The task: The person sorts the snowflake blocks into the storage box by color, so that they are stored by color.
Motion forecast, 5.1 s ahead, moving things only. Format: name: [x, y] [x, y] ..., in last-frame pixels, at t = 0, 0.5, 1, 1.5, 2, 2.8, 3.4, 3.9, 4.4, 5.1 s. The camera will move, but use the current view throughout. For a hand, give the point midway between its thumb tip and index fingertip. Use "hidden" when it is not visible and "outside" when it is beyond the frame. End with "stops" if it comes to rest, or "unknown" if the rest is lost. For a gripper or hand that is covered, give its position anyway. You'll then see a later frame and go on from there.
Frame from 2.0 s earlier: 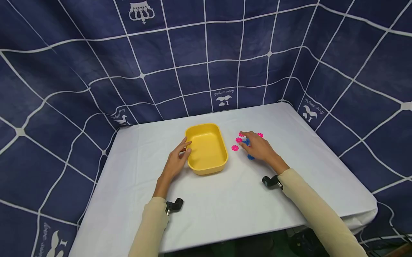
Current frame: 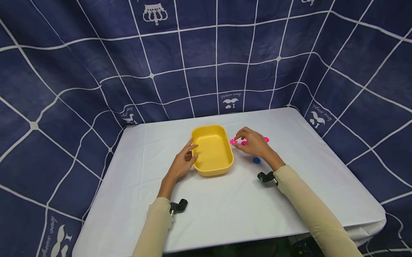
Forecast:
pink snowflake block: [233, 142] [222, 142] [209, 148] [202, 155] [201, 159] [202, 166] stops
right hand: [233, 143] [221, 144] [208, 151] [201, 155] [199, 160] [200, 166] [201, 166] [201, 157] [203, 147] [218, 132]

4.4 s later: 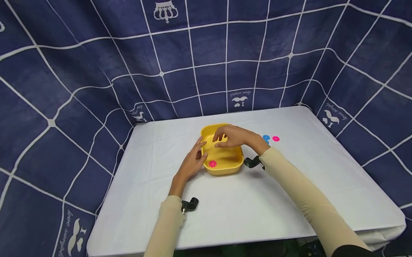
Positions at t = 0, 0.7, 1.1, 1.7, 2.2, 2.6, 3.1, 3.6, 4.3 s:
pink snowflake block: [254, 142] [254, 142] [254, 142] [254, 142] [255, 141] [254, 141] [253, 135] [251, 129] [235, 129]
right hand: [213, 145] [227, 131] [242, 124] [255, 130] [254, 141] [254, 143] [253, 137] [251, 130] [235, 131]

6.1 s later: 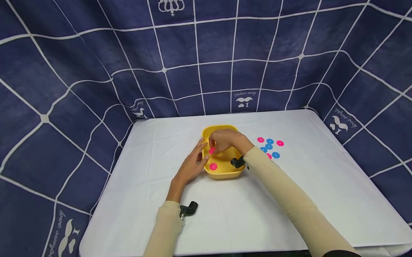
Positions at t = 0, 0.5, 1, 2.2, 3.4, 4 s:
pink snowflake block: [212, 151] [212, 156] [212, 159] stops
right hand: [211, 153] [211, 158] [210, 159] [212, 151] [228, 136] [248, 132]

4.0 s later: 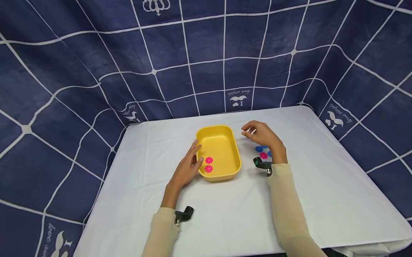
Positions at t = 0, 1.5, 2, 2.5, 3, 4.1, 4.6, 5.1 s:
pink snowflake block: hidden [256, 139] [255, 138] [255, 130] [253, 127] [220, 133] [211, 138] [206, 146]
right hand: [241, 132] [257, 140] [256, 139] [256, 132] [253, 129] [220, 135] [209, 140] [205, 148]

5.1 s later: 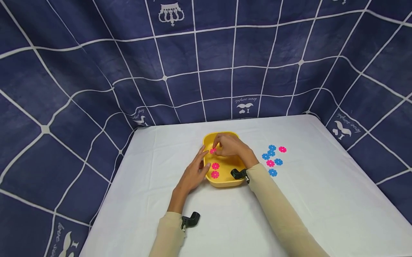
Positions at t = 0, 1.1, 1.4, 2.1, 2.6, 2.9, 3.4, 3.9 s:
pink snowflake block: [213, 151] [214, 159] stops
right hand: [212, 153] [213, 160] [212, 159] [211, 153] [211, 147] [220, 140] [248, 133] [270, 133]

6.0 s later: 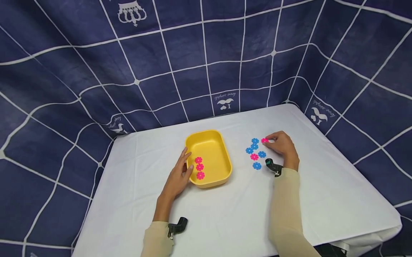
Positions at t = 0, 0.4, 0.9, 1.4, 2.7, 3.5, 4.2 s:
pink snowflake block: [265, 141] [265, 138] [261, 130] [249, 127] [210, 134] [196, 143] [194, 149]
right hand: [266, 143] [265, 140] [261, 131] [249, 128] [208, 135] [195, 145] [193, 151]

